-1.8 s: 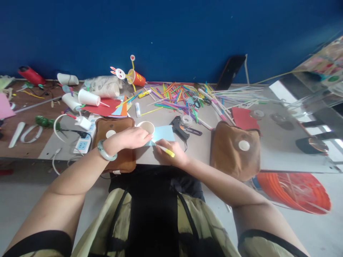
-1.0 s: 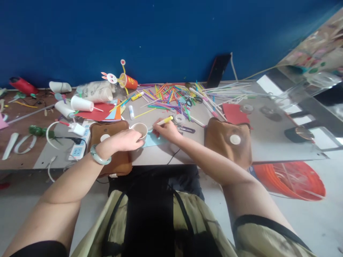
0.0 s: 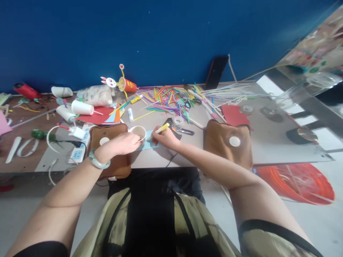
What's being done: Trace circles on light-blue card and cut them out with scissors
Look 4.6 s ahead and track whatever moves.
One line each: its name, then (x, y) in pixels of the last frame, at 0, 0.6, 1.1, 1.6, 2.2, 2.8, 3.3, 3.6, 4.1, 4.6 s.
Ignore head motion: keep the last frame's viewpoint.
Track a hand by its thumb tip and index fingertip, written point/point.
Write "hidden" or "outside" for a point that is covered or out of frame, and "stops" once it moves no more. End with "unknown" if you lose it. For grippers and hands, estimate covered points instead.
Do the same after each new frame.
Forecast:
white paper cup: (138, 134) (132, 129) (120, 123) (141, 134) (138, 137) stops
yellow and white marker pen: (161, 129) (157, 152) (157, 152) (160, 152) (162, 151) stops
left hand: (142, 140)/(135, 146) (135, 134)/(127, 141) (124, 131)/(116, 139) (143, 139)/(145, 135) (144, 148)/(148, 140) (141, 148)/(144, 141) (144, 151)/(148, 142) (151, 160)/(157, 155) (142, 155)/(144, 148) (140, 146)/(141, 139)
right hand: (153, 136)/(153, 138) (158, 153)/(148, 150) (158, 154)/(149, 153) (156, 155)/(150, 147) (155, 155)/(153, 143) (155, 156)/(153, 143) (153, 161)/(156, 141) (153, 164)/(160, 138) (150, 165)/(157, 139) (150, 167)/(154, 142)

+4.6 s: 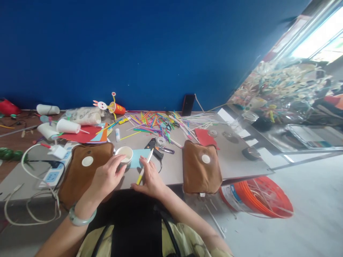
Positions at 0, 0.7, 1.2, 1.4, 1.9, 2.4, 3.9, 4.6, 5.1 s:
yellow and white marker pen: (145, 167) (144, 166) (145, 167) (151, 164) (155, 162) (155, 162) (153, 165) stops
left hand: (124, 164)/(126, 157) (122, 166)/(124, 156) (121, 165)/(124, 156) (122, 172)/(126, 165) (136, 185)/(136, 174) (138, 183)/(137, 169) (139, 179)/(138, 167) (138, 180)/(137, 167) (136, 179)/(137, 170)
right hand: (133, 186)/(138, 159) (133, 184)/(137, 160) (135, 186)/(137, 161) (141, 184)/(142, 160) (148, 183)/(146, 161) (149, 183)/(146, 162) (148, 184)/(145, 165) (147, 183)/(142, 165) (144, 184)/(141, 167)

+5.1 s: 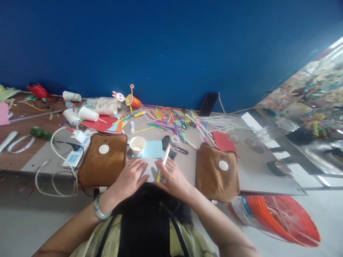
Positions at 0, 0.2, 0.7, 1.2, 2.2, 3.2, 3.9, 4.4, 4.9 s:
white paper cup: (138, 146) (138, 146) (138, 146) (139, 145) (136, 137) (141, 140) stops
yellow and white marker pen: (163, 163) (164, 165) (162, 166) (164, 164) (155, 155) (161, 137) (156, 149) (155, 153) (147, 160)
left hand: (148, 174)/(149, 166) (143, 170)/(146, 166) (140, 169)/(143, 166) (136, 150)/(139, 144) (136, 141)/(129, 146) (139, 148)/(136, 150) (139, 147)/(134, 150) (140, 147)/(134, 151) (142, 146)/(135, 149)
right hand: (155, 180)/(154, 163) (155, 179)/(154, 165) (149, 193)/(153, 165) (156, 168)/(156, 166) (154, 158)/(149, 155) (152, 137)/(150, 137) (151, 149)/(150, 150) (149, 152)/(149, 153) (142, 158)/(140, 157)

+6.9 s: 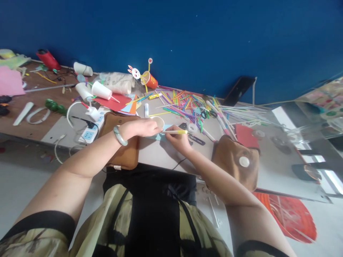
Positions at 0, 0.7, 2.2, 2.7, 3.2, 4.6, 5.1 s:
yellow and white marker pen: (175, 132) (174, 131) (171, 136) (153, 158) (160, 157) (156, 151) (145, 151)
left hand: (162, 130)/(153, 133) (161, 130)/(152, 135) (160, 130)/(152, 132) (155, 129)/(154, 131) (154, 127)/(153, 131) (160, 129)/(152, 133) unknown
right hand: (167, 133)/(167, 134) (164, 133)/(164, 136) (163, 135)/(162, 136) (152, 150)/(147, 148) (156, 149)/(149, 146) (156, 144)/(151, 142) (149, 141)/(145, 141)

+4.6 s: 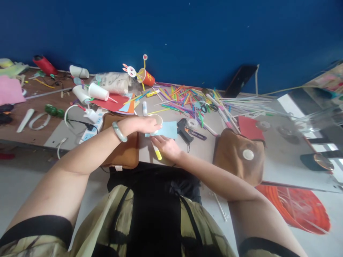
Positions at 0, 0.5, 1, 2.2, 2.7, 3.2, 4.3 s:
yellow and white marker pen: (156, 149) (145, 150) (145, 148) (157, 150) (170, 110) (163, 106) (172, 113)
right hand: (156, 142)/(151, 141) (149, 140)/(145, 139) (150, 141)/(147, 140) (158, 142)/(156, 145) (158, 115)/(160, 119) (152, 116)/(158, 119) (164, 122)/(165, 127)

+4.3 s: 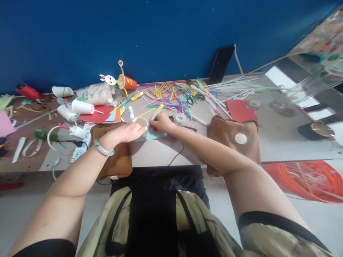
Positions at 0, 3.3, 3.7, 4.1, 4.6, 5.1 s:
white paper cup: (141, 126) hidden (142, 126) (140, 126) (120, 100) (124, 107)
yellow and white marker pen: (156, 114) (145, 108) (160, 115) (163, 139) (160, 144) (158, 144)
right hand: (151, 123)/(152, 128) (138, 119)/(143, 120) (152, 124)/(154, 126) (156, 138)/(151, 134) (158, 143)/(153, 142) (158, 142)/(149, 141)

